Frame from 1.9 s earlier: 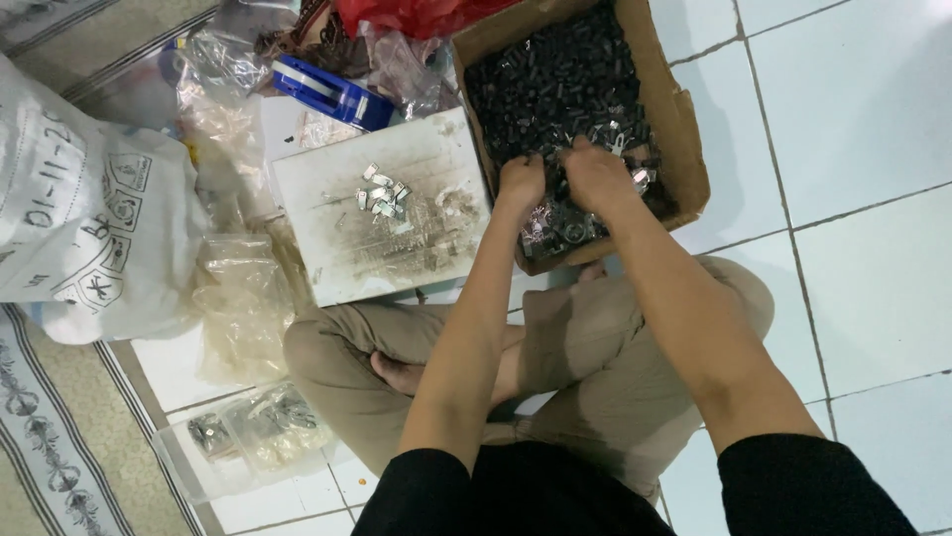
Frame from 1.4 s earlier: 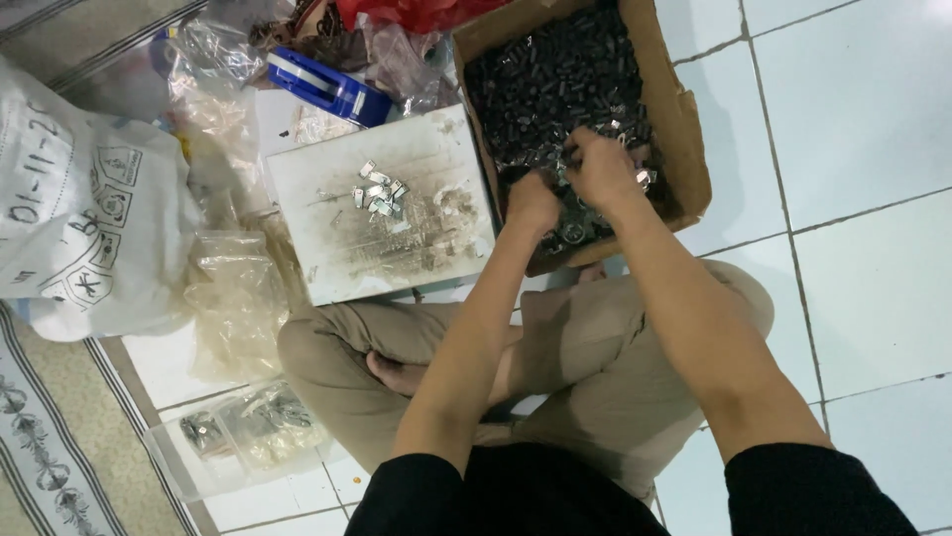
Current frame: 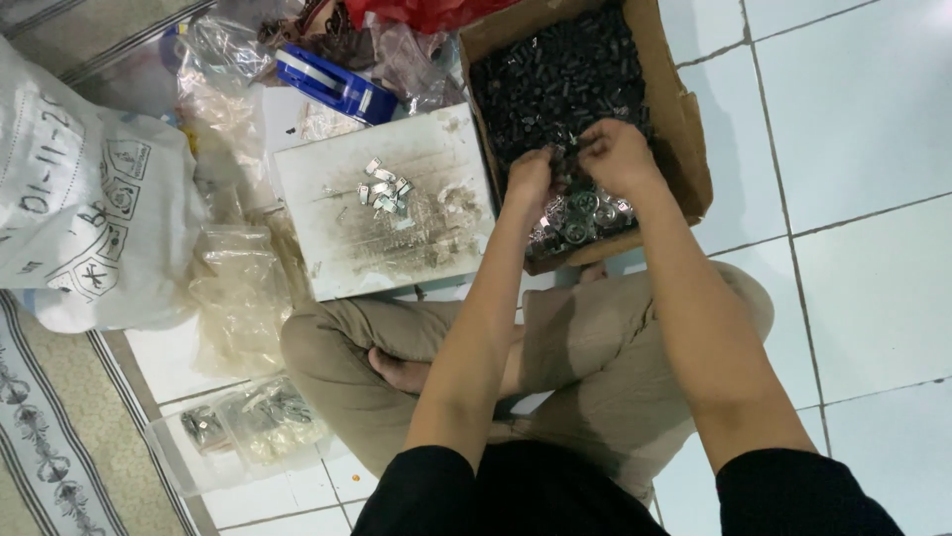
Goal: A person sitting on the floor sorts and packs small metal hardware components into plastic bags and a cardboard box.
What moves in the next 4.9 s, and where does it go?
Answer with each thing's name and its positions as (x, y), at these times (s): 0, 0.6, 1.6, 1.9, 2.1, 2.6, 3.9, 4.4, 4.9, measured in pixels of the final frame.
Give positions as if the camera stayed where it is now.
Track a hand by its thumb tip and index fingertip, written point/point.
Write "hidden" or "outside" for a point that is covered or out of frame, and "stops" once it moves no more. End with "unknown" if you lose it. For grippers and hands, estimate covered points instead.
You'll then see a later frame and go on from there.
left hand: (549, 148)/(559, 157) (552, 215)/(543, 211) (545, 164)/(550, 162) (540, 161)/(543, 161) (542, 160)/(545, 161) (553, 157)/(554, 164) (555, 141)/(561, 146) (406, 190)/(403, 188) (379, 190)/(391, 169)

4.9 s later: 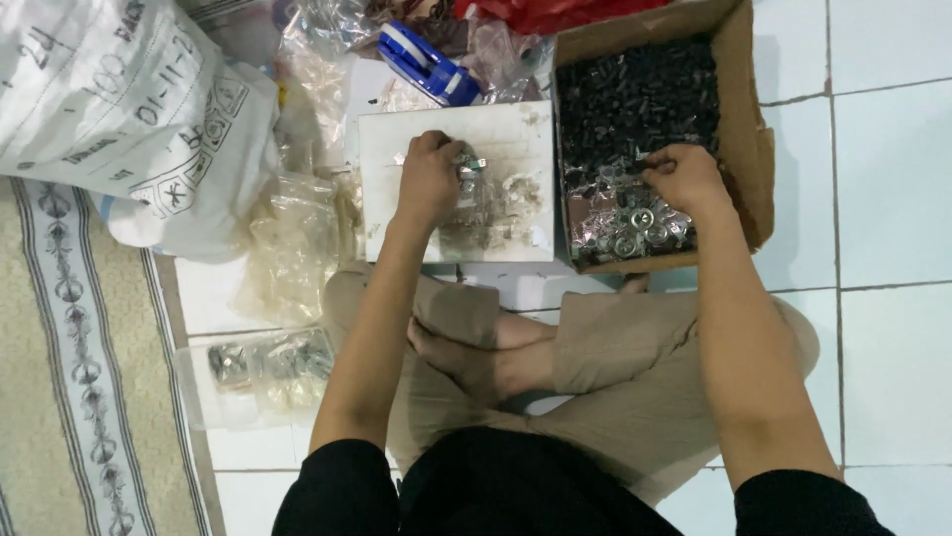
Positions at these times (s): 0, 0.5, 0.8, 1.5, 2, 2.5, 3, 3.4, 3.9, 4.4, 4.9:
left hand: (449, 163)/(463, 146) (609, 226)/(609, 233) (608, 217)/(606, 219) (639, 231)/(642, 232) (650, 226)/(652, 218) (672, 215)/(678, 221) (672, 178)/(676, 190) (673, 209)/(670, 209) (675, 204)/(677, 205) (649, 187)/(658, 191) (656, 174)/(656, 173)
right hand: (648, 178)/(650, 164) (667, 220)/(670, 204) (688, 208)/(693, 192) (706, 213)/(703, 210) (710, 219)/(710, 226) (712, 227)/(707, 217) (713, 207)/(713, 200) (717, 213)/(717, 216) (702, 217)/(721, 197) (711, 209)/(718, 205) (692, 187)/(701, 180)

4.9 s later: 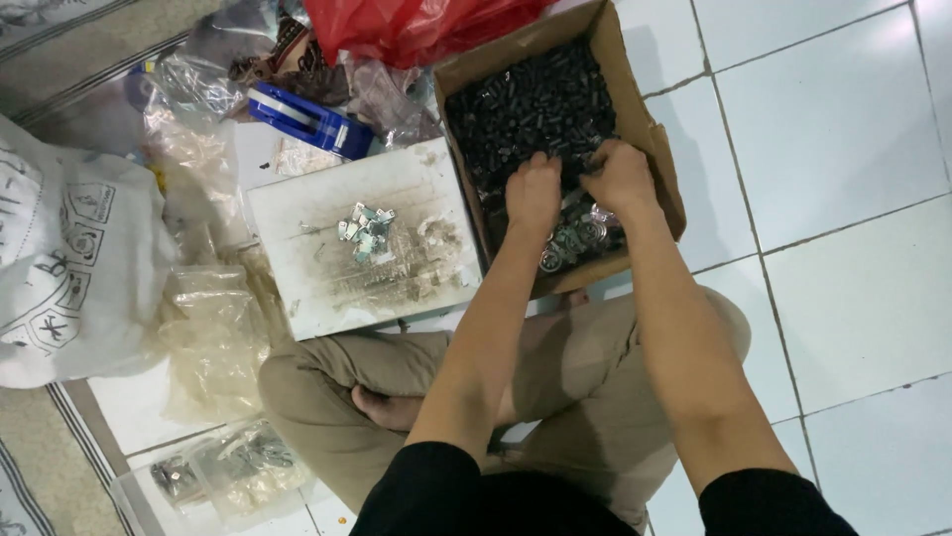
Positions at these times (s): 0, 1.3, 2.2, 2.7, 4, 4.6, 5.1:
left hand: (550, 169)/(551, 168) (541, 177)/(542, 177) (529, 170)/(530, 174) (535, 160)/(534, 156) (531, 211)/(529, 214) (543, 182)/(544, 180) (425, 214)/(425, 208)
right hand: (585, 175)/(593, 165) (555, 164)/(557, 153) (564, 160)/(574, 127) (561, 170)/(563, 139) (555, 186)/(560, 179) (552, 173)/(548, 161) (437, 210)/(426, 193)

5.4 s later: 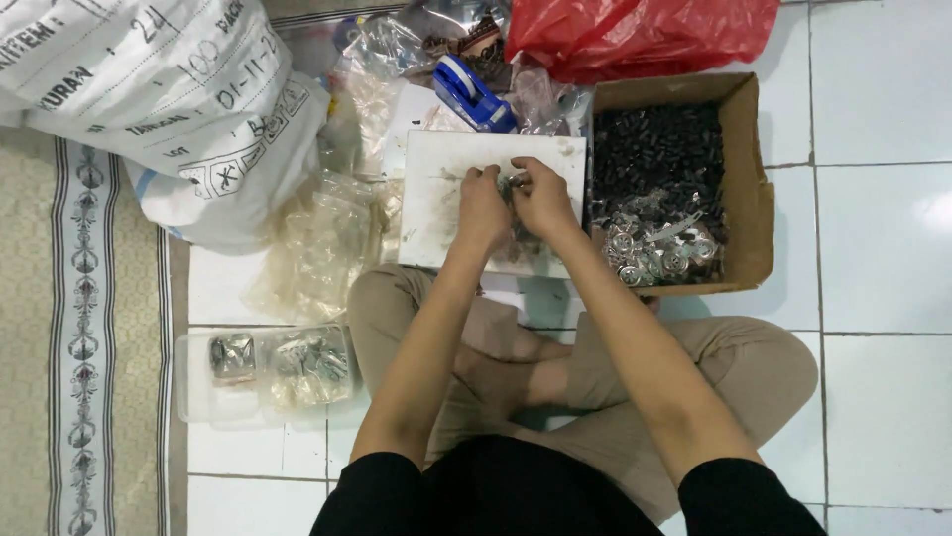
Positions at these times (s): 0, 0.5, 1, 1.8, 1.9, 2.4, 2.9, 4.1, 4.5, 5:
pile of small silver metal clips: (504, 191) (506, 193) (526, 183) (510, 197) stops
left hand: (502, 203)/(496, 171) (474, 213)/(486, 167) (518, 201)/(526, 168) (612, 250)/(612, 255) (612, 248)/(610, 249) (631, 250)/(637, 233) (628, 248)/(625, 250) (632, 238)/(633, 234) (633, 235)/(631, 228) (649, 235)/(649, 232)
right hand: (518, 193)/(513, 165) (529, 207)/(522, 166) (632, 200)/(623, 178) (668, 223)/(679, 215) (669, 223)/(681, 215) (671, 246)/(670, 238) (664, 252)/(662, 240) (663, 240)/(662, 236) (659, 242)/(659, 228) (697, 231)/(715, 214)

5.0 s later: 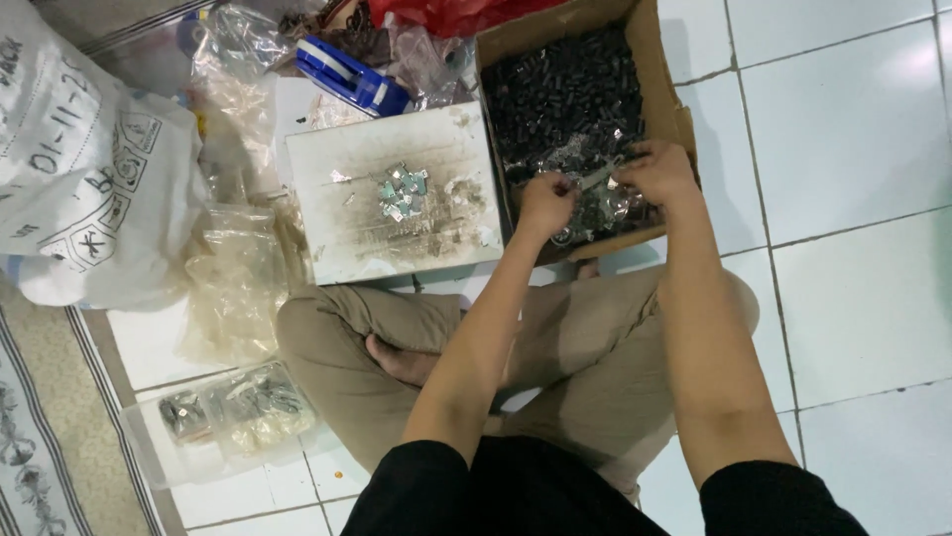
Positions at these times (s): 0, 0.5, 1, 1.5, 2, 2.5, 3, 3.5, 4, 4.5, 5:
left hand: (572, 195)/(572, 190) (572, 205)/(571, 198) (408, 224)/(411, 209) (379, 197)/(384, 185) (380, 195)/(373, 191) (580, 196)/(583, 193) (607, 195)/(613, 193) (615, 193)/(610, 189) (624, 188)/(617, 170) (440, 225)/(441, 216) (411, 218)/(393, 186)
right hand: (620, 178)/(635, 153) (582, 195)/(588, 154) (433, 200)/(432, 164) (494, 188)/(496, 161) (615, 155)/(624, 125) (652, 204)/(649, 184) (651, 194)/(655, 181) (629, 178)/(639, 161) (622, 167)/(633, 145) (607, 163)/(610, 138) (438, 216)/(426, 167)

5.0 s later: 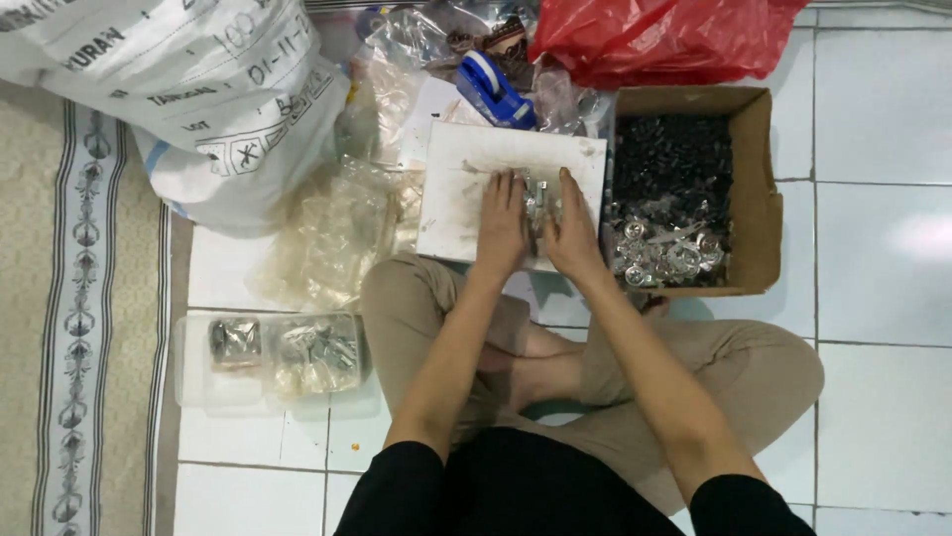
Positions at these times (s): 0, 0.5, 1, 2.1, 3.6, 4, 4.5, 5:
small clear plastic bag: hidden hidden hidden hidden (494, 263) (493, 266) (503, 274) (515, 263)
left hand: (525, 210)/(523, 177) (520, 214)/(526, 186) (419, 206)/(418, 205) (415, 216)/(416, 215) (501, 247)/(492, 244) (491, 256)/(491, 253) (505, 264)/(502, 262) (505, 268)/(502, 260)
right hand: (553, 213)/(560, 169) (542, 219)/(542, 181) (543, 221)/(547, 182) (536, 233)/(546, 194) (502, 252)/(511, 209) (494, 272)/(510, 223) (516, 275)/(535, 223) (525, 266)/(542, 223)

